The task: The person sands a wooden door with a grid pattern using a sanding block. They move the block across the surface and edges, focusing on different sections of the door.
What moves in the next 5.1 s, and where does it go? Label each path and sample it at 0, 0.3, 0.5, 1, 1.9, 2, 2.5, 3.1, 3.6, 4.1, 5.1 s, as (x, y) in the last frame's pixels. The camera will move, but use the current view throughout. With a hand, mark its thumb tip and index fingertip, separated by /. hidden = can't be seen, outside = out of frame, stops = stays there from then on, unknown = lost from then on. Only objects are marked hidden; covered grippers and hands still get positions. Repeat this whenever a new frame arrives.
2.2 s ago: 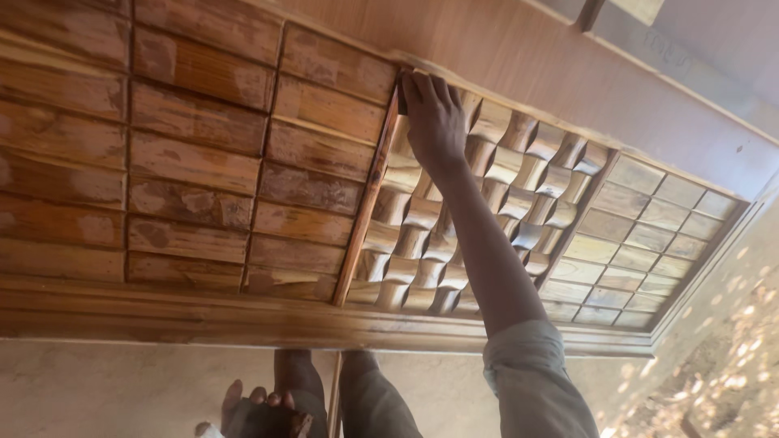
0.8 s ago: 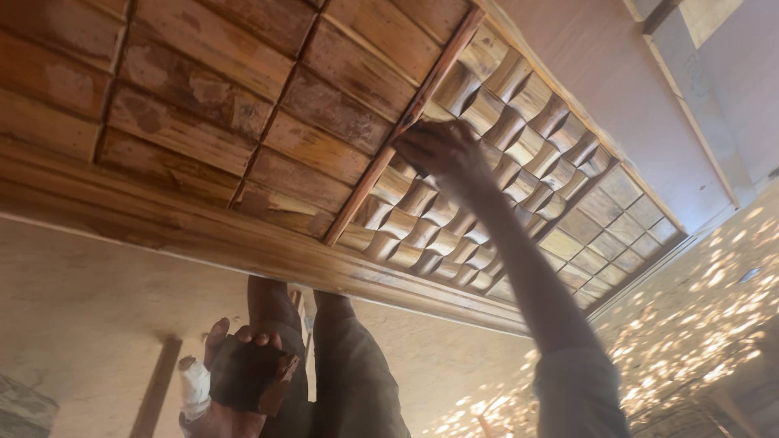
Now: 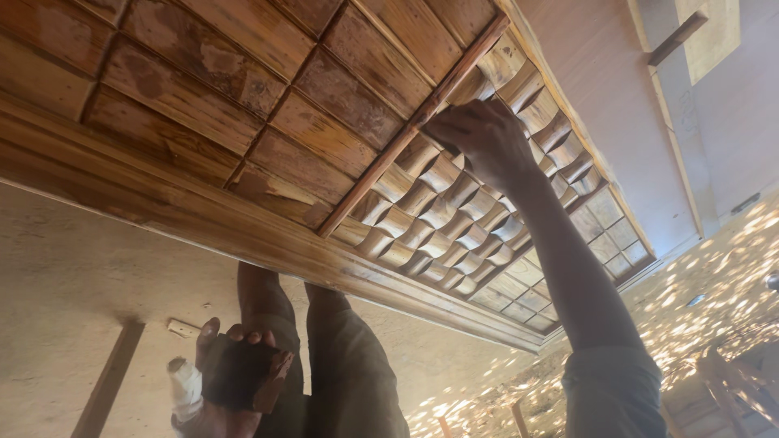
small blue-grey metal scraper blade: (443, 131) (440, 103) hidden hidden (414, 143) (419, 129) (326, 255) (339, 218) (338, 234) (354, 241) (373, 229)
dark metal plate with brown putty: (242, 375) (251, 376) (251, 375) (247, 386) (207, 371) (201, 370) (181, 376) (180, 380) (183, 379) (174, 385) (272, 280)
left hand: (173, 369)/(212, 327) (177, 370)/(222, 327) (176, 370)/(221, 326) (170, 386)/(213, 344) (124, 356)/(184, 315) (117, 356)/(179, 316) (94, 360)/(162, 319) (94, 359)/(164, 321) (98, 362)/(165, 324) (86, 378)/(154, 332) (211, 270)/(244, 232)
right hand: (451, 129)/(425, 125) (454, 117)/(442, 101) (438, 97)/(443, 101) (395, 145)/(402, 147) (415, 143)/(419, 119) (415, 125)/(422, 105) (329, 262)/(322, 241) (340, 223)/(337, 194) (347, 237)/(335, 215) (357, 249)/(340, 231) (319, 328)/(315, 294)

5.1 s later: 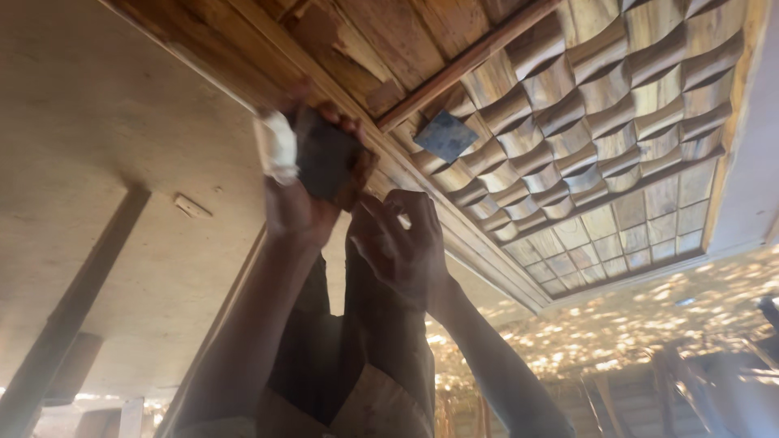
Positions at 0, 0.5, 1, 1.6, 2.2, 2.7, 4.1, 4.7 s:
dark metal plate with brown putty: (329, 158) (285, 174) (282, 194) (320, 204) (332, 200) (318, 173) (349, 34) (406, 63)
left hand: (258, 122)/(304, 85) (216, 146)/(255, 112) (211, 176)/(252, 141) (251, 178)/(297, 149) (261, 170)/(307, 143) (246, 132)/(296, 111) outside outside
right hand: (362, 234)/(372, 192) (420, 168)/(402, 133) (420, 161)/(404, 134) (397, 154)/(380, 116) (438, 111)/(458, 73) (460, 98)/(486, 47) (516, 16)/outside outside

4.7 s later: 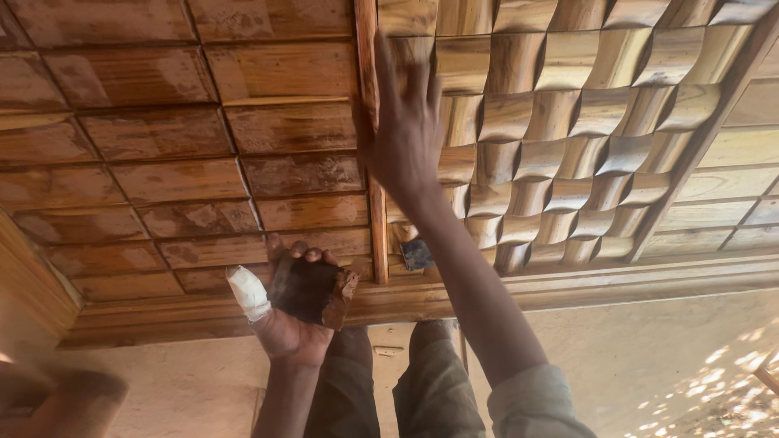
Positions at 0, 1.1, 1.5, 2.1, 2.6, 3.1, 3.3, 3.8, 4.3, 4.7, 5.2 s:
small blue-grey metal scraper blade: (421, 252) (421, 252) (421, 252) (440, 266) (470, 326) (457, 353) (447, 354) (469, 340) (479, 340) (458, 337) (422, 356)
dark metal plate with brown putty: (310, 291) (298, 325) (269, 347) (305, 343) (349, 334) (383, 331) (392, 331) (383, 320) (397, 313) (389, 314) (372, 314)
left hand: (230, 279)/(278, 241) (231, 319)/(265, 288) (193, 355)/(230, 320) (221, 347)/(267, 315) (272, 338)/(313, 297) (323, 310)/(346, 278) (350, 301)/(360, 277) (355, 290)/(345, 262) (372, 286)/(367, 253) (350, 295)/(358, 250) (345, 295)/(346, 259)
right hand: (360, 92)/(385, 36) (284, 152)/(290, 80) (402, 191)/(409, 153) (435, 274)/(446, 242) (474, 329)/(451, 290) (458, 356)/(449, 321) (456, 345)/(428, 334) (476, 346)/(467, 330) (471, 338)/(481, 328) (456, 329)/(449, 315) (428, 347)/(401, 327)

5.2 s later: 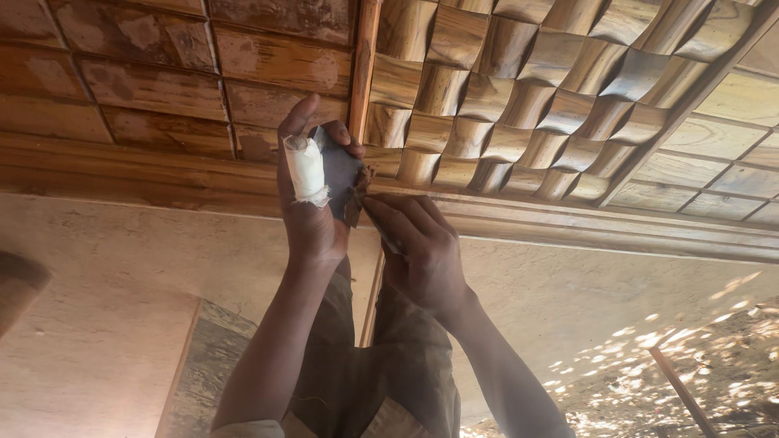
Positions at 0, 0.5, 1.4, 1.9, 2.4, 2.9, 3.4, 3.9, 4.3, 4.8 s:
small blue-grey metal scraper blade: (386, 227) (435, 87) (412, 96) (444, 108) stops
dark metal plate with brown putty: (337, 176) (252, 161) (206, 153) (278, 158) (341, 171) (356, 172) (332, 141) (338, 135) (327, 133) (322, 129)
left hand: (310, 142)/(317, 108) (176, 125)/(222, 93) (129, 102)/(197, 91) (204, 112)/(264, 91) (267, 145)/(317, 111) (292, 157)/(333, 125) (268, 138)/(306, 95) (270, 130)/(312, 89) (264, 128)/(297, 89) (260, 127)/(293, 86)
right hand: (392, 231)/(367, 199) (432, 94)/(434, 65) (419, 113)/(416, 85) (442, 160)/(462, 124) (382, 222)/(387, 184) (400, 109)/(411, 55) (397, 126)/(393, 86) (372, 185)/(371, 138) (414, 70)/(423, 21) (401, 15)/outside

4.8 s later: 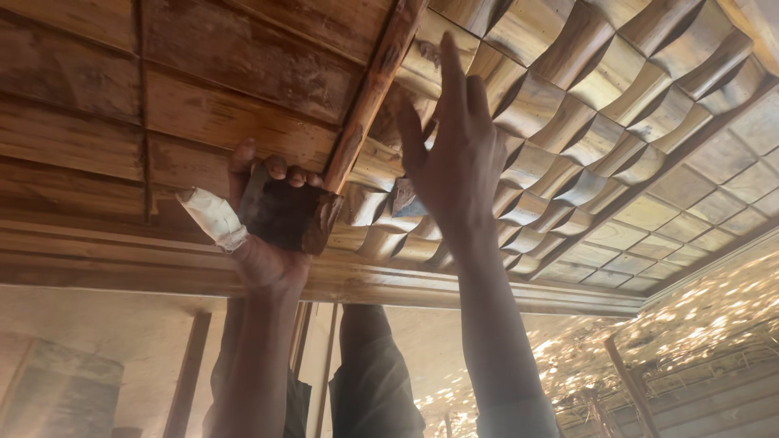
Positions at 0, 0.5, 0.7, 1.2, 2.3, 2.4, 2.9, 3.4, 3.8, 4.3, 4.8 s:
left hand: (202, 209)/(252, 153) (206, 209)/(255, 152) (209, 210)/(255, 154) (208, 208)/(256, 154) (202, 205)/(259, 155) (200, 204)/(258, 157) (202, 204)/(251, 152) (188, 202)/(241, 153) (195, 206)/(243, 158) (196, 206)/(241, 157) (184, 201)/(239, 153)
right hand: (399, 101)/(437, 37) (429, 113)/(466, 60) (414, 120)/(453, 69) (404, 123)/(423, 75) (443, 123)/(449, 96) (450, 115)/(441, 105) (479, 128)/(462, 125) (508, 141)/(475, 135) (493, 132)/(466, 113) (505, 11)/outside outside

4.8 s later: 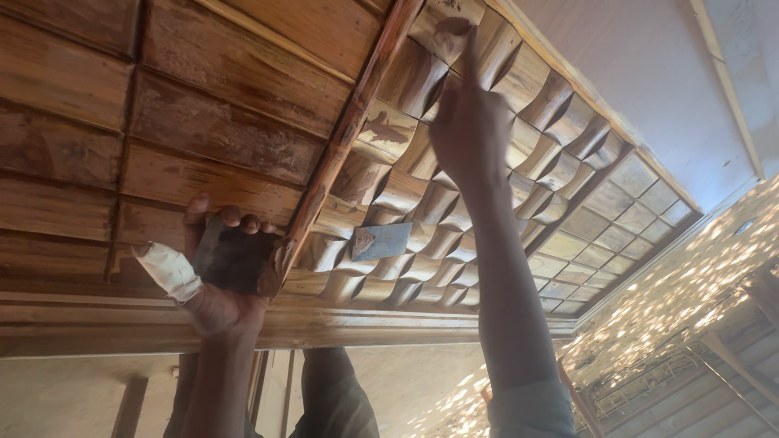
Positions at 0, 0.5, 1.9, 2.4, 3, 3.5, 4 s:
dark metal plate with brown putty: (242, 258) (245, 257) (265, 261) (299, 260) (293, 258) stops
left hand: (154, 259)/(209, 211) (160, 257)/(213, 215) (184, 243)/(231, 200) (217, 243)/(270, 201) (208, 240)/(263, 201) (201, 243)/(260, 203) (205, 249)/(263, 202)
right hand: (444, 87)/(475, 26) (429, 75)/(450, 10) (320, 301)/(324, 245) (350, 312)/(355, 276) (429, 103)/(467, 66) (446, 110)/(471, 74) (453, 91)/(481, 54)

